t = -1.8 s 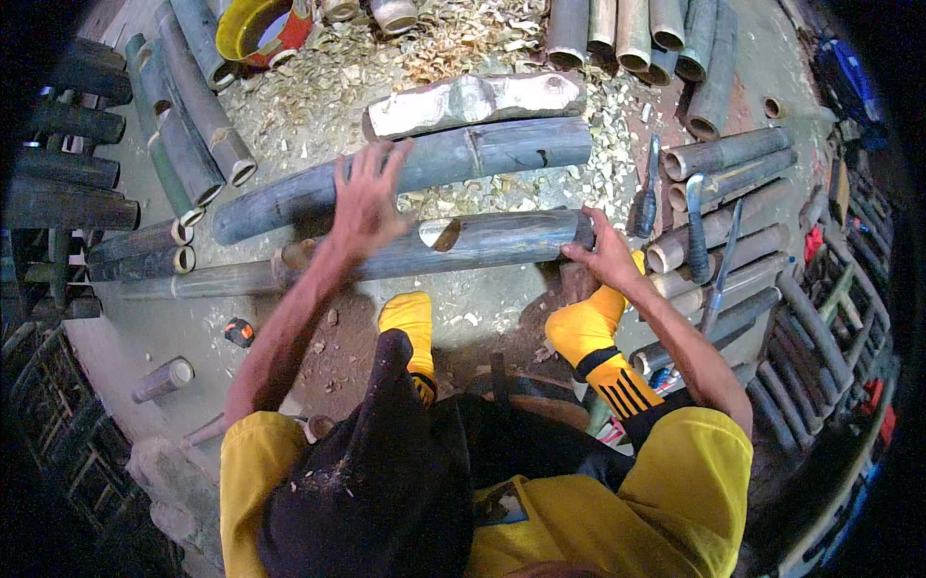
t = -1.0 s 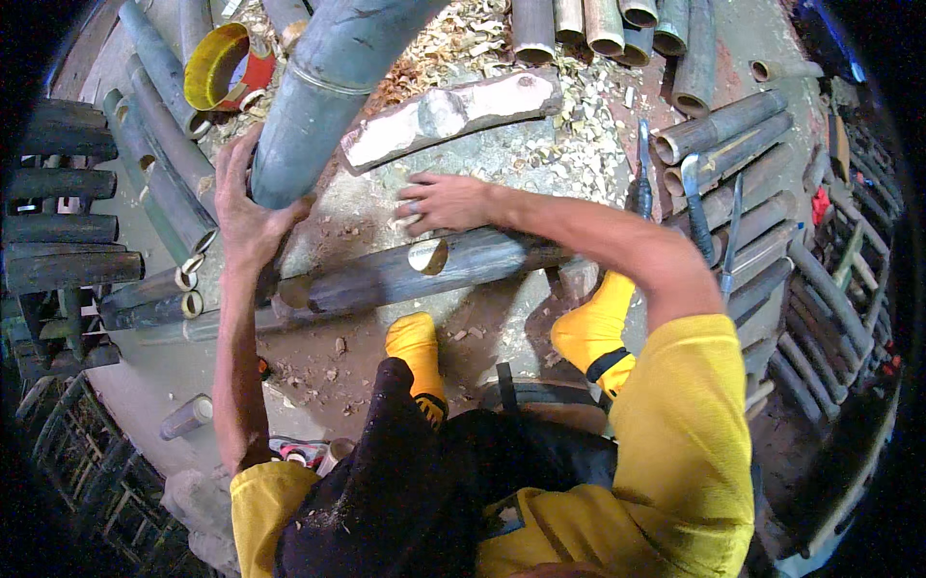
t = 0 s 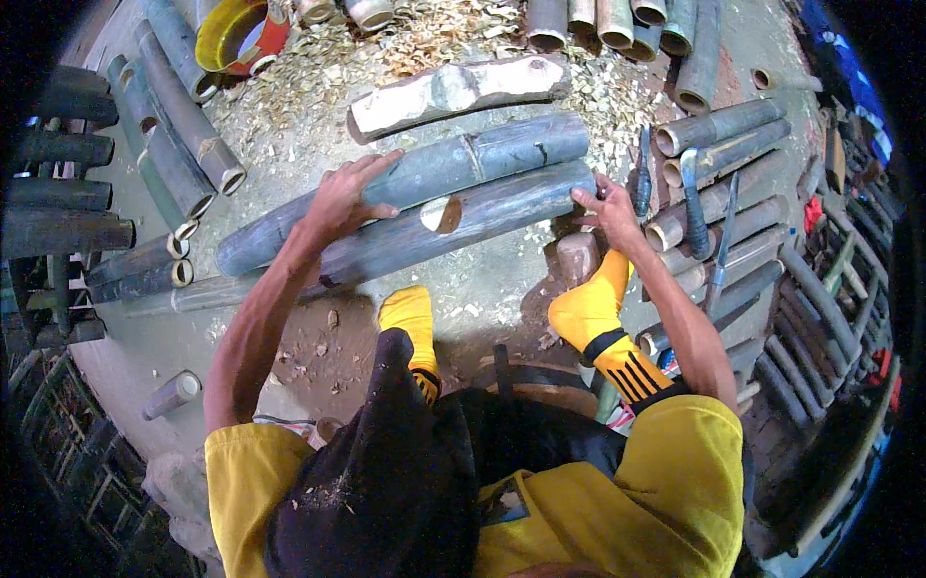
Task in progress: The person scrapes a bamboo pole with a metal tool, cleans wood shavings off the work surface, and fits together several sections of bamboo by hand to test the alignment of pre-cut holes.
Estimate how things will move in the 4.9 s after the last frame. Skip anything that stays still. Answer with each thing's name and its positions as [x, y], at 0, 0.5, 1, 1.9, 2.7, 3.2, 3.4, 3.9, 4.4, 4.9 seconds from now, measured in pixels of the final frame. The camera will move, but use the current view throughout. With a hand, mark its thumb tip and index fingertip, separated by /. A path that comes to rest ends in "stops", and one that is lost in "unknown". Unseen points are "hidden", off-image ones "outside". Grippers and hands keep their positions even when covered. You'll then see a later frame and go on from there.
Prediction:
blue-gray bamboo section: [405, 179] [406, 179] [376, 186] [397, 182] [387, 181] [380, 180] [383, 178] [392, 171] stops
left hand: [389, 219]/[398, 154] [414, 271]/[415, 172] [425, 261]/[423, 166] [421, 263]/[419, 168] unknown
right hand: [573, 193]/[578, 179] [578, 170]/[586, 158] [587, 166]/[593, 155] [577, 166]/[586, 157] [575, 166]/[583, 158] [581, 159]/[588, 149] [590, 157]/[596, 147] [591, 158]/[599, 149] [580, 162]/[589, 155] [579, 160]/[587, 154]

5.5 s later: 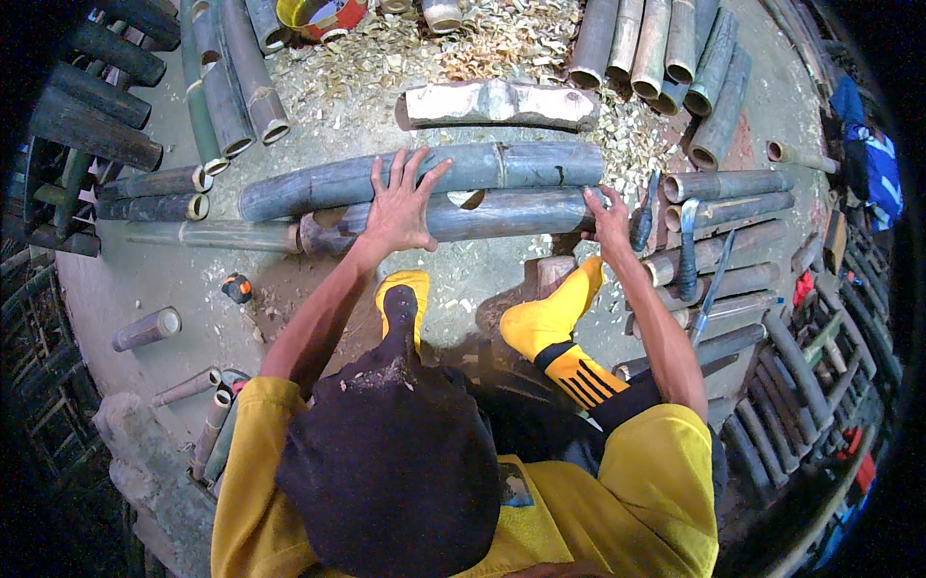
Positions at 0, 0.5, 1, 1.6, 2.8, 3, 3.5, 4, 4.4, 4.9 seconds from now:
left hand: [428, 246]/[448, 162] [427, 247]/[446, 162] [428, 246]/[449, 160] [429, 249]/[446, 164] [387, 79]/[378, 55] [392, 79]/[383, 56] stops
right hand: [587, 190]/[594, 188] [586, 190]/[593, 189] [588, 189]/[596, 188] [582, 191]/[591, 189] outside outside outside outside/[512, 0] outside outside

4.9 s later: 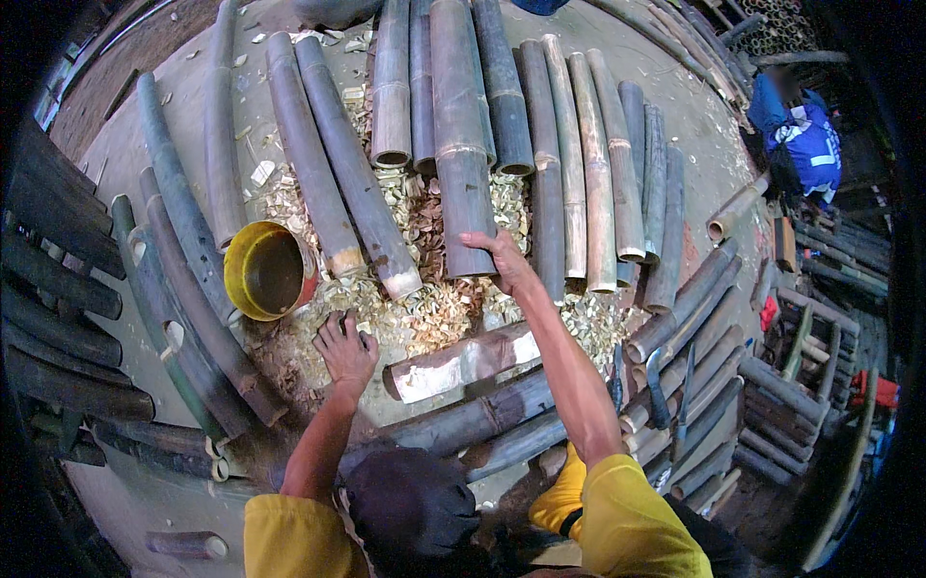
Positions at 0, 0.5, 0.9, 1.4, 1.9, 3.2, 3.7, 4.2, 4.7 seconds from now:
blue-gray bamboo section: [441, 428] [441, 428] [441, 428] [441, 428] [441, 428] [441, 428] [441, 428] [413, 429] [436, 448]
gray-brown bamboo section: [459, 133] [460, 139] [459, 140] [461, 147] [460, 158] [482, 439] [442, 401] [432, 408] [432, 408]
left hand: [364, 337]/[349, 315] [362, 334]/[347, 313] [363, 335]/[347, 315] [362, 335]/[347, 313] [359, 333]/[344, 311] [449, 461]/[452, 432] [417, 463]/[414, 449] [459, 451]/[446, 436] [447, 465]/[443, 429]
right hand: [463, 237]/[463, 222] [462, 235]/[463, 219] [462, 235]/[464, 219] [463, 234]/[459, 221] [463, 232]/[454, 223] [639, 414]/[630, 381] [583, 359]/[573, 331] [562, 381]/[559, 367] [593, 415]/[595, 409]

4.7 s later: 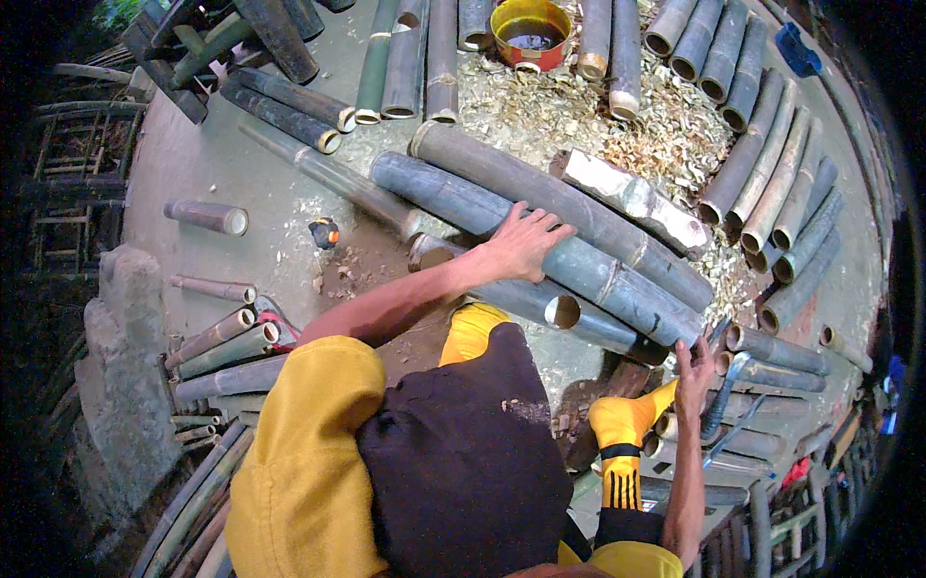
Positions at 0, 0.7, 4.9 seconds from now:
gray-brown bamboo section: [567, 207] [567, 207] [736, 507]

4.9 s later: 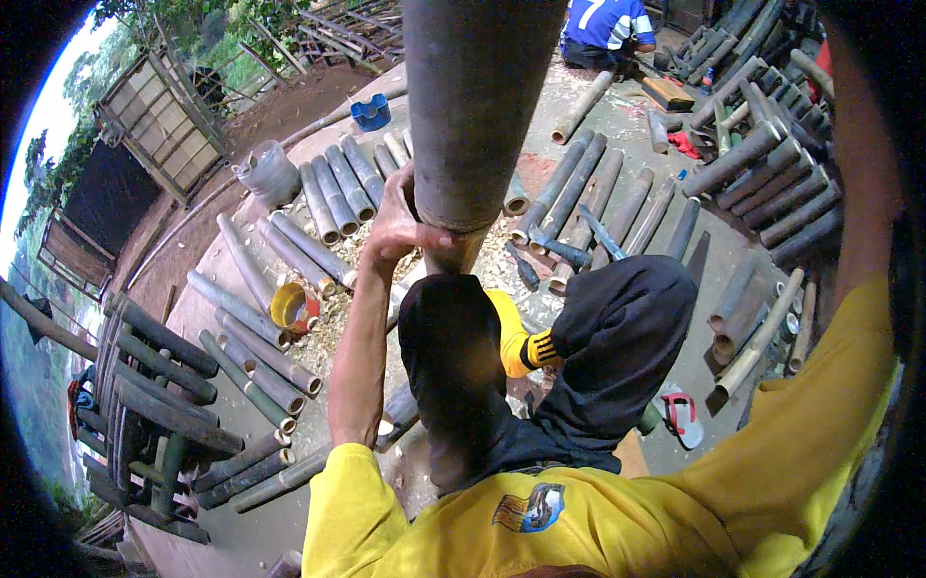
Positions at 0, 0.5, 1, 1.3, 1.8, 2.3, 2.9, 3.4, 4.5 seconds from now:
blue-gray bamboo section: hidden hidden [473, 110] [471, 102] [476, 180] [451, 223] [423, 218] stops
dark bamboo section with cut holes: [401, 409] [401, 409] [401, 409] [401, 409] [401, 409] [401, 409] [426, 343] [400, 332] [378, 368]
gray-brown bamboo section: [453, 249] [453, 251] [456, 257] [372, 236] [316, 302] [338, 359] [388, 363] [387, 357] [392, 369]
left hand: [451, 243]/[450, 157] [446, 235]/[450, 161] [471, 251]/[451, 170] [356, 235]/[321, 195] [287, 309]/[279, 292] [328, 374]/[328, 368] [360, 390]/[371, 394] [382, 378]/[366, 356] [344, 443]/[330, 443]

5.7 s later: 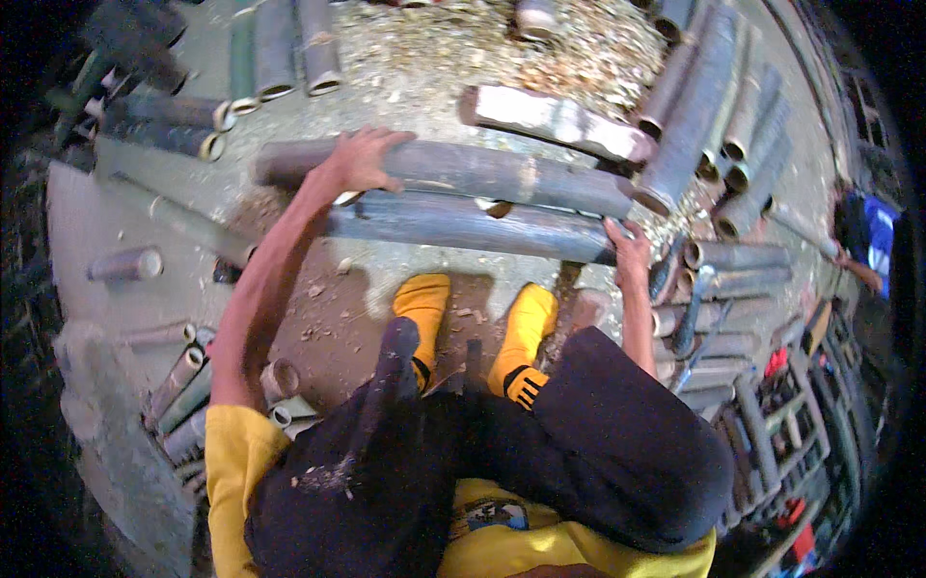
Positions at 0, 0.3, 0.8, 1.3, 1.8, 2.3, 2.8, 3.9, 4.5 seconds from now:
dark bamboo section with cut holes: [470, 225] [477, 231] [479, 225] [504, 228] [497, 227] [495, 225] [491, 225] [492, 228] [498, 230]
gray-brown bamboo section: [449, 169] [451, 176] [458, 173] [475, 181] [464, 174] [464, 173] [460, 174] [466, 174] hidden
left hand: [392, 196]/[407, 139] [401, 224]/[406, 151] [415, 259]/[444, 168] [404, 255]/[422, 170] [398, 251]/[416, 168] [402, 251]/[421, 168] [401, 255]/[421, 170] [412, 263]/[427, 171] unknown
right hand: [603, 221]/[618, 219] [607, 213]/[617, 212] [607, 225]/[619, 216] [589, 232]/[609, 213] [585, 227]/[602, 209] [586, 228]/[606, 210] [592, 226]/[608, 209] [603, 225]/[616, 212] [650, 176]/[667, 173]

